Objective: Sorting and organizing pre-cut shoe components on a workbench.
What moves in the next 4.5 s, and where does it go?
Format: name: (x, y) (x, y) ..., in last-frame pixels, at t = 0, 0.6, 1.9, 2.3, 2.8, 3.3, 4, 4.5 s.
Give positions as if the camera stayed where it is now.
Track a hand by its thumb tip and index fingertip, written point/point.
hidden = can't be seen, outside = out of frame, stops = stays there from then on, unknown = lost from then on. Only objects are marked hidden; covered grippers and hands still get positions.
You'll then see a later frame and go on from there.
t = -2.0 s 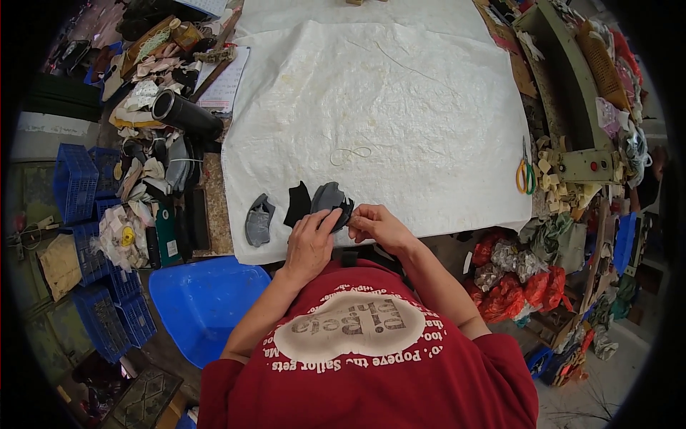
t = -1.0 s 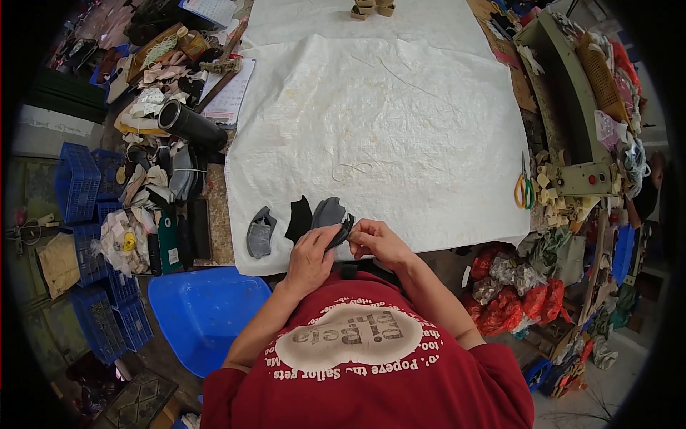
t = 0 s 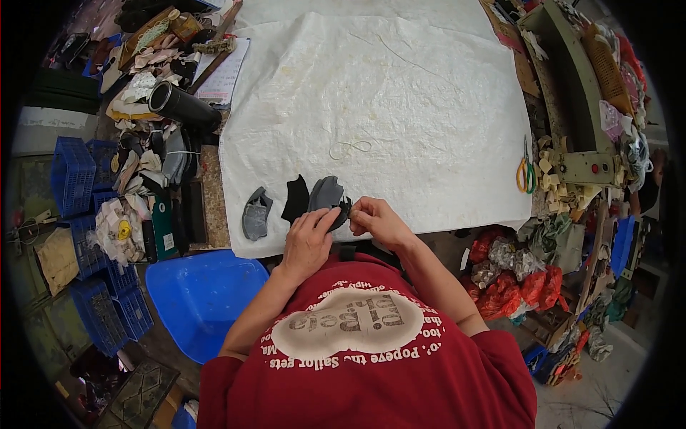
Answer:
handful of gray and black shoe pieces: (340, 214) (334, 226) (273, 200) (323, 207) (294, 220) (310, 219) (315, 219) (314, 215)
left hand: (326, 234)/(336, 210) (338, 223)/(339, 215) (257, 189)/(264, 185) (315, 200)/(317, 193) (287, 211)/(292, 193) (306, 214)/(308, 192) (311, 210)/(316, 190) (323, 212)/(321, 190)
right hand: (350, 214)/(351, 219) (345, 219)/(345, 222) (421, 283)/(424, 274) (336, 211)/(334, 203) (334, 207)/(344, 201) (323, 205)/(329, 194) (333, 217)/(331, 212) (330, 245)/(329, 241)

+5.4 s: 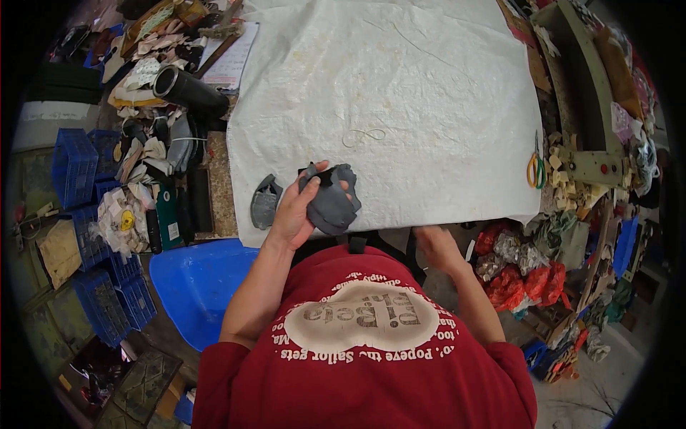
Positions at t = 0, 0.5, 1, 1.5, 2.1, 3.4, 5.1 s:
handful of gray and black shoe pieces: (328, 204) (347, 219) (350, 213) (341, 203) (308, 212) (344, 199) (335, 208)
left hand: (315, 178)/(326, 164) (353, 208)/(358, 187) (350, 204)/(354, 182) (338, 189)/(343, 173) (300, 199)/(308, 186) (337, 212)/(343, 184) (319, 186)/(328, 178)
right hand: (423, 247)/(418, 233) (357, 192)/(353, 186) (359, 192)/(363, 185) (344, 212)/(353, 180) (342, 197)/(353, 188) (348, 203)/(349, 210) (439, 280)/(442, 266)

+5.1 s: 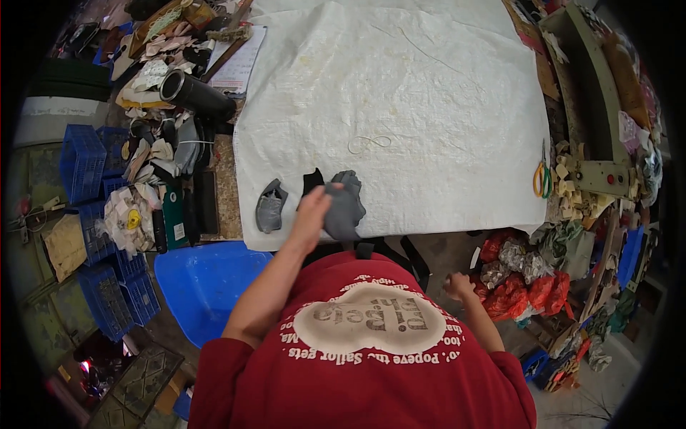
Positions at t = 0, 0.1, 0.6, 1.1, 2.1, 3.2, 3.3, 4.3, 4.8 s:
handful of gray and black shoe pieces: (341, 213) (359, 213) (352, 202) hidden hidden hidden hidden hidden hidden
small stack of gray shoe pieces: (270, 206) (270, 206) (269, 199) (274, 202) (319, 232) (327, 212) (321, 212) (334, 203) (344, 206)
left hand: (325, 192)/(335, 183) (356, 196)/(358, 185) (292, 216)/(287, 199) (278, 207)/(263, 191) (317, 212)/(325, 206) (327, 194)/(337, 189) (320, 195)/(330, 190) (329, 209)/(334, 184) (337, 210)/(343, 183)
right hand: (441, 287)/(445, 273) (435, 259)/(439, 253) (391, 222)/(391, 216) (355, 214)/(359, 205) (336, 207)/(336, 204) (364, 205)/(367, 201) (365, 203)/(369, 201) (341, 201)/(342, 200) (348, 199)/(349, 205)

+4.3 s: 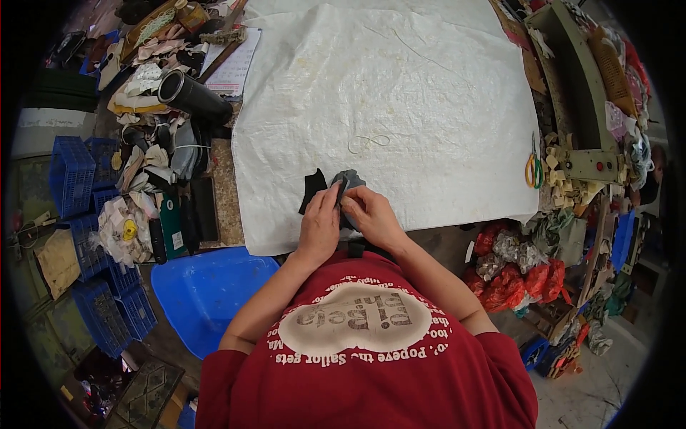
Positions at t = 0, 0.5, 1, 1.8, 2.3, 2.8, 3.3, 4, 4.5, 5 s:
small stack of gray shoe pieces: (341, 202) (351, 205) (357, 204) (363, 206) (365, 206) (366, 204) (367, 205) (363, 223) (357, 221) (362, 224)
left hand: (333, 209)/(337, 184) (341, 209)/(346, 182) (352, 211)/(353, 189) (357, 215)/(361, 192) (361, 216)/(361, 198) (361, 213)/(364, 193) (361, 215)/(363, 197) (363, 206)/(356, 212) (343, 194)/(346, 206) (354, 200)/(352, 209)
right hand: (345, 200)/(345, 199) (352, 197)/(353, 204) (361, 202)/(360, 205) (367, 203)/(365, 211) (367, 206)/(369, 212) (369, 204)/(368, 210) (371, 207)/(371, 211) (370, 212)/(370, 214) (369, 211)/(367, 200) (376, 218)/(371, 215)

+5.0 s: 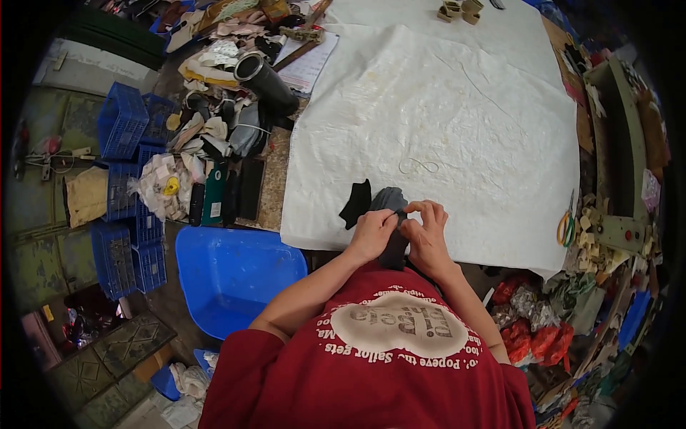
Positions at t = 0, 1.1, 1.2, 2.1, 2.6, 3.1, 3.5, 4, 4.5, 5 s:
large stack of gray shoe pieces: (388, 199) (388, 199) (388, 199) (388, 199) (388, 199) (388, 199) (388, 199) (388, 199) (388, 199) (402, 210)
small stack of gray shoe pieces: (394, 239) (368, 192) (383, 200) (400, 231) (397, 232) (403, 227) (394, 221) (395, 220) hidden hidden
single black shoe piece with gray reverse: (357, 203) (357, 203) (357, 203) (357, 203) (357, 203) (357, 203) (361, 196) (355, 204) (400, 223) (394, 222)
left hand: (393, 215)/(389, 223) (350, 171)/(358, 180) (367, 181)/(375, 189) (397, 231)/(402, 210) (391, 231)/(393, 211) (396, 230)/(398, 211) (357, 215)/(358, 198) (346, 210)/(350, 194) (381, 226)/(385, 210) (388, 216)/(383, 205)
right hand: (409, 236)/(406, 232) (461, 293)/(462, 280) (450, 257)/(453, 248) (413, 214)/(410, 217) (405, 215)/(410, 212) (407, 220)/(413, 208) (392, 220)/(407, 199) (405, 221)/(412, 211) (401, 224)/(407, 219) (399, 227)/(406, 215)

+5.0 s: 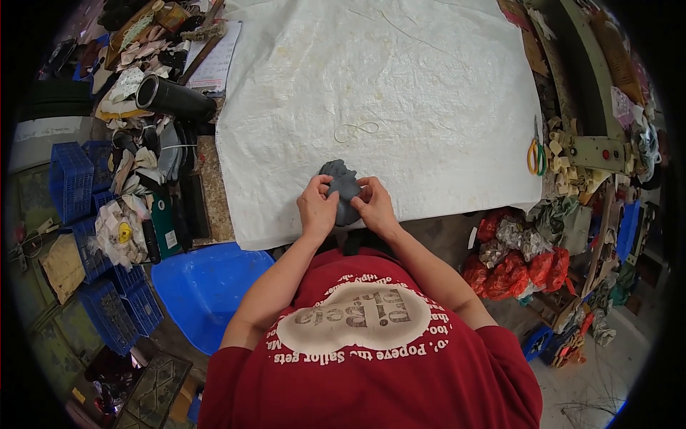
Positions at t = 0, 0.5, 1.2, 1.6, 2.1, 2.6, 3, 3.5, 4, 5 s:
large stack of gray shoe pieces: (340, 191) (341, 187) (340, 183) (348, 179) (314, 186) (329, 185) (427, 190) (385, 207) (358, 214) hidden
thin rubber band: (356, 131) (356, 131) (356, 131) (356, 131) (355, 131) (348, 133) (338, 135) (323, 163) (334, 191) (388, 241)
left hand: (338, 193)/(330, 182) (332, 194)/(317, 185) (331, 198)/(306, 186) (343, 197)/(316, 189) (305, 197)/(306, 191) (310, 215)/(300, 171) (340, 201)/(317, 158) (327, 168)/(302, 137) (328, 163)/(288, 135) (426, 251)/(370, 166)
right hand: (354, 200)/(358, 185) (362, 189)/(362, 190) (342, 204)/(349, 190) (351, 200)/(352, 196) (358, 155)/(355, 145) (322, 171)/(317, 165) (377, 132)/(353, 93) (405, 190)/(382, 162) (400, 203)/(380, 186) (510, 226)/(495, 63)

